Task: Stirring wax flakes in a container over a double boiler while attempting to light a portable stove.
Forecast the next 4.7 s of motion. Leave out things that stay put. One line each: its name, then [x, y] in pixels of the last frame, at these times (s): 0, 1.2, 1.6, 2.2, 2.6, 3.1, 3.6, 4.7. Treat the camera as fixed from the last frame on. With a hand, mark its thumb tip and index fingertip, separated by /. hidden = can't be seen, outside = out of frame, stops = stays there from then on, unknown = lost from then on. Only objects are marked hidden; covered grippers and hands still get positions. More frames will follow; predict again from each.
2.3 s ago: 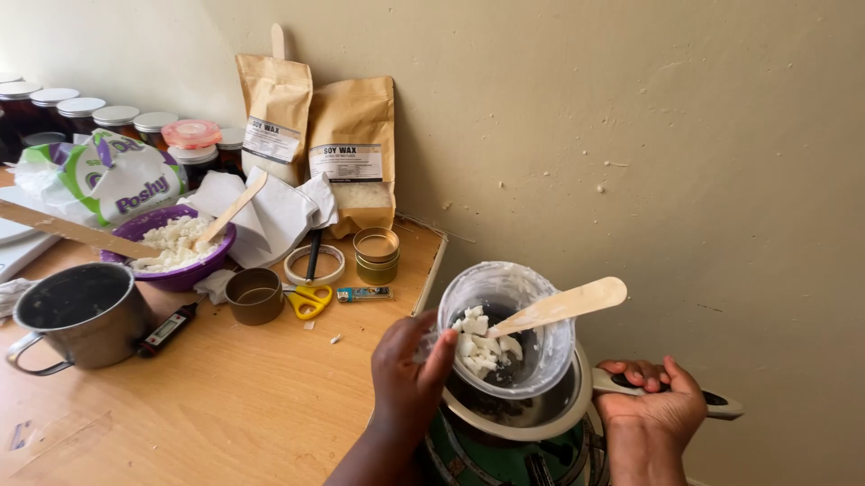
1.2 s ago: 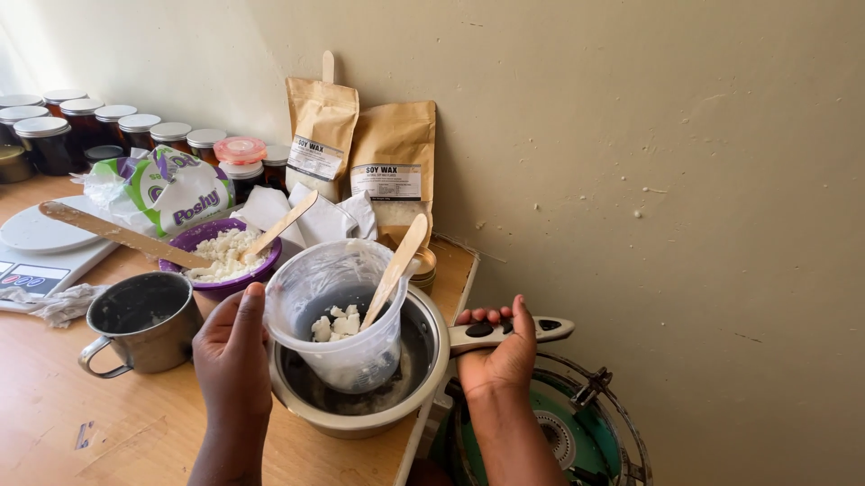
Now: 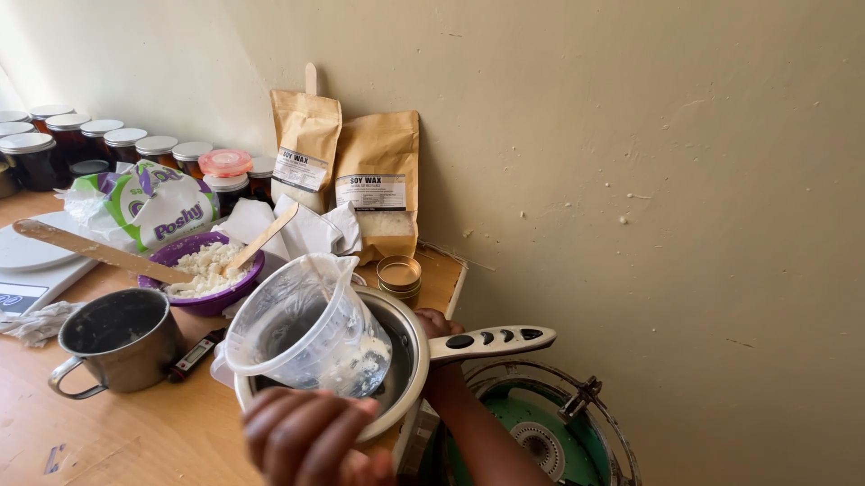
clear lighter with teal top: hidden [527, 392] [521, 384] [518, 381] [515, 380] [538, 399] [563, 400] [587, 402]
left hand: [386, 456]/[370, 405] [534, 405]/[532, 408] [529, 398]/[527, 394] [527, 396]/[526, 397] [524, 394]/[523, 387] [541, 414]/[542, 405] [504, 393]/[513, 381] [499, 387]/[509, 381]
right hand: [411, 333]/[416, 317] [654, 467]/[648, 462] outside/[590, 472] outside/[587, 480] [637, 481]/[622, 462] [539, 423]/[530, 399] [552, 398]/[571, 424] [592, 399]/[590, 420]

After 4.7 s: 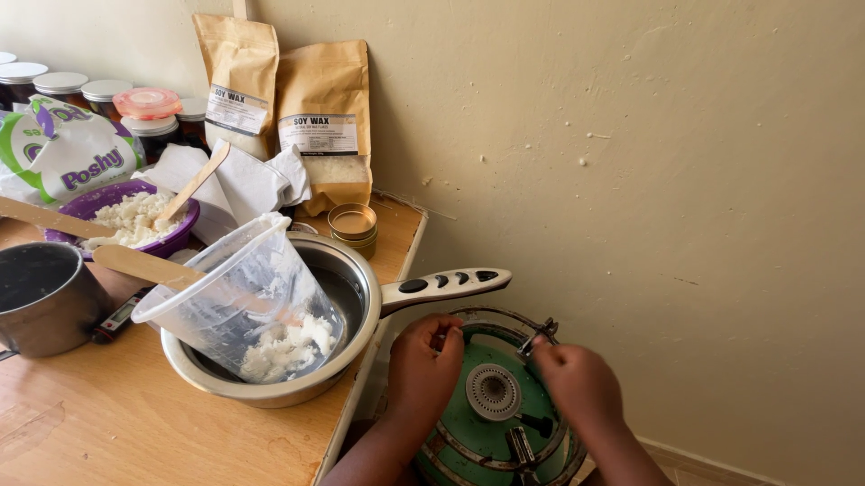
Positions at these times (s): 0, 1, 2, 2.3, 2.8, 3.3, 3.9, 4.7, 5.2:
steel saucepan with cream handle: [276, 321] [276, 321] [276, 321] [276, 321] [281, 322] [281, 322] [295, 327] [491, 323] [521, 353]
clear plastic jug with wax flakes: [246, 304] [246, 304] [246, 304] [246, 304] [246, 304] [243, 305] [257, 307] [468, 299] [507, 331]
wooden stirring stick: [162, 271] [162, 271] [162, 271] [162, 271] [162, 271] [184, 249] [193, 249] [427, 262] [474, 285]
clear lighter with teal top: [539, 343] [610, 339] [232, 378] [96, 392] [116, 400] stops
left hand: [453, 332]/[464, 326] [476, 335]/[478, 331] unknown
right hand: [545, 340]/[544, 360] [624, 330]/[592, 327] [434, 399]/[434, 403] [402, 354]/[372, 394] [428, 295]/[427, 293] [419, 292]/[422, 278] [432, 291]/[441, 278] [618, 303]/[629, 294] [631, 357]/[634, 346]

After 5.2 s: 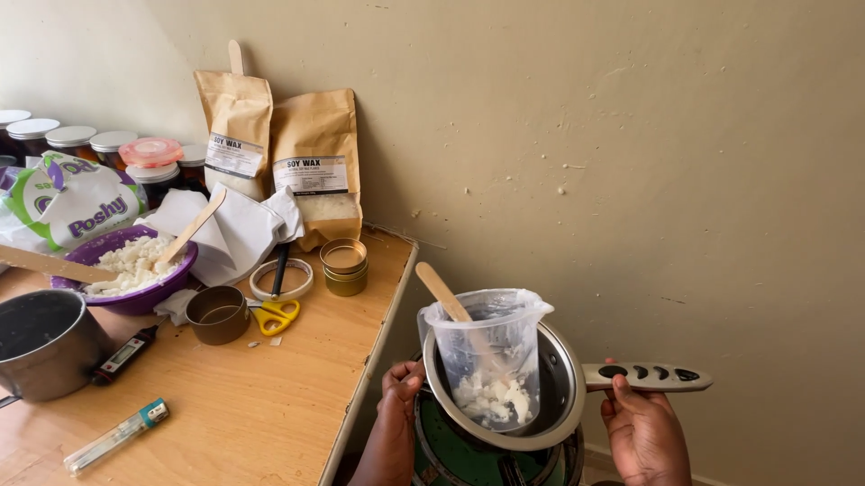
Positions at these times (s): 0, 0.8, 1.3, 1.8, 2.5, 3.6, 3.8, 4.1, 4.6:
steel saucepan with cream handle: [506, 378] [502, 390] [499, 387] [504, 387] [507, 394] [500, 398] stops
clear plastic jug with wax flakes: [489, 356] [485, 365] [476, 365] [488, 364] [488, 365] [459, 368] [459, 368] [459, 368] [481, 355]
wooden stirring stick: [457, 313] [455, 314] [449, 318] [456, 317] [450, 314] [426, 312] [429, 316] [449, 329] [442, 355]
left hand: [411, 380]/[420, 367] [409, 387]/[421, 377] [403, 379]/[417, 372] [402, 378]/[419, 372] [404, 375]/[423, 374] [389, 338]/[382, 316] [397, 335]/[393, 314] [417, 346]/[411, 315] [446, 369]/[436, 338]
right hand: [615, 378]/[618, 367] [618, 384]/[608, 372] [614, 380]/[608, 379] [621, 379]/[617, 374] [624, 383]/[615, 380] [453, 318]/[456, 309] [445, 339]/[452, 354] [466, 354]/[479, 376] [459, 360]/[456, 370]

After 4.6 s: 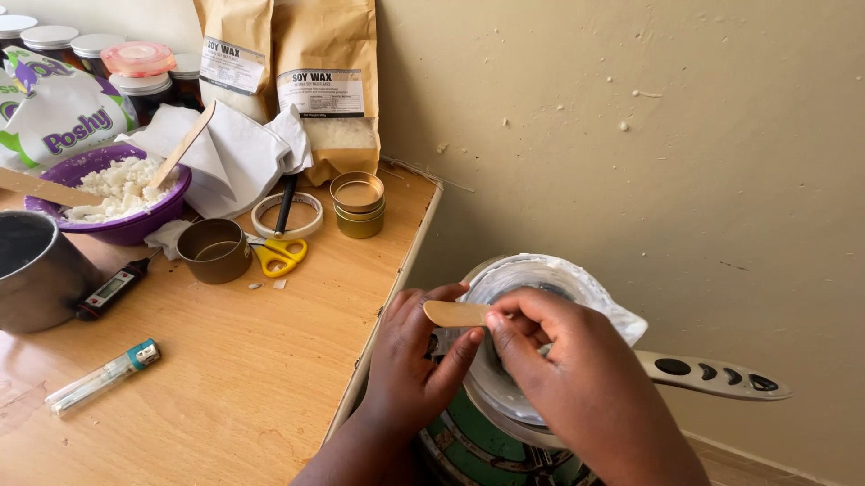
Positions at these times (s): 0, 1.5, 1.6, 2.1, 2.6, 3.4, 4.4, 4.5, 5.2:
clear plastic jug with wax flakes: [543, 331] [553, 305] [547, 311] [515, 333] [513, 358] [519, 350] [527, 337] [529, 333] [533, 342]
wooden stirring stick: [473, 316] [546, 303] [545, 302] [542, 304] [592, 304] [550, 311] [543, 325] [562, 320] [556, 303]
left hand: [477, 333]/[465, 294] [448, 325]/[450, 309] [452, 327]/[449, 320] [441, 318]/[434, 352] [458, 339]/[437, 373] [455, 337]/[431, 371] [454, 330]/[432, 364] [452, 329]/[430, 365] [462, 337]/[431, 370]
right hand: [494, 323]/[489, 335] [536, 295]/[524, 293] [535, 296]/[522, 292] [540, 281]/[528, 290] [628, 264]/[614, 267] [580, 283]/[572, 281] [556, 290]/[542, 283] [566, 291]/[552, 285] [584, 274]/[566, 268]

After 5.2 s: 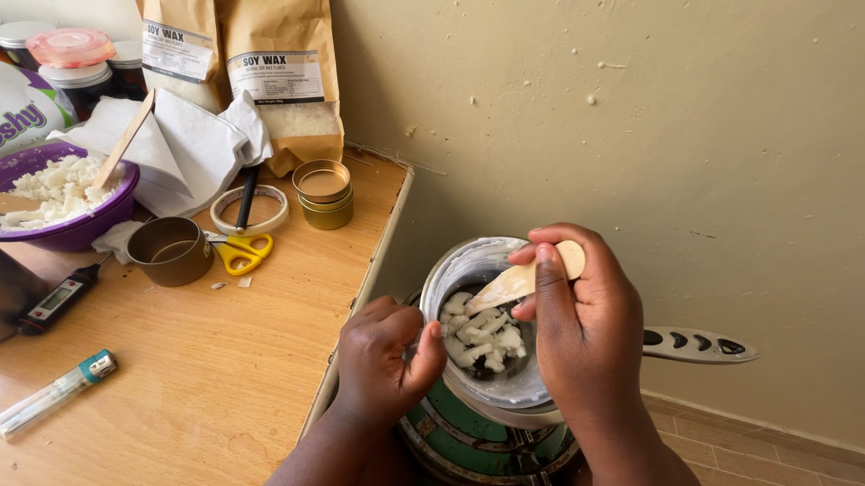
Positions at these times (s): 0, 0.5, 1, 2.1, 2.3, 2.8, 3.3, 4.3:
wooden stirring stick: [524, 279] [546, 289] [524, 277] [536, 273] [522, 282] [531, 287] [576, 266] [547, 274]
right hand: [552, 249]/[534, 244] [548, 262]/[535, 250] [547, 251]/[530, 244] [565, 248]/[550, 247] [554, 250]/[536, 253] [533, 265]/[526, 262] [610, 240]/[600, 236] [570, 247]/[557, 246]

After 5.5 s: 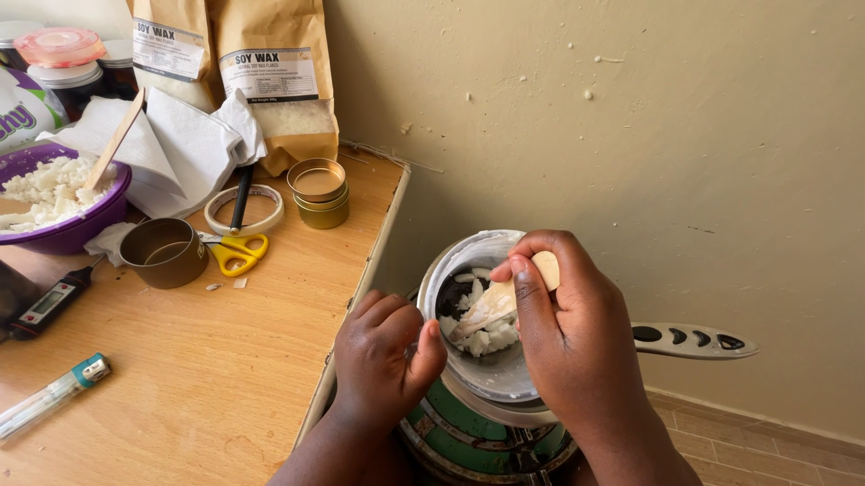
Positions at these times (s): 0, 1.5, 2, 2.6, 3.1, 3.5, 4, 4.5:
wooden stirring stick: [506, 296] [503, 286] [508, 275] [531, 276] [511, 290] [521, 292] [555, 269] [549, 261]
right hand: [521, 263]/[513, 269] [512, 262]/[507, 262] [522, 258]/[513, 254] [556, 249]/[549, 246] [528, 259]/[519, 260] [524, 274]/[514, 275] [561, 250]/[551, 247] [580, 240]/[571, 238]

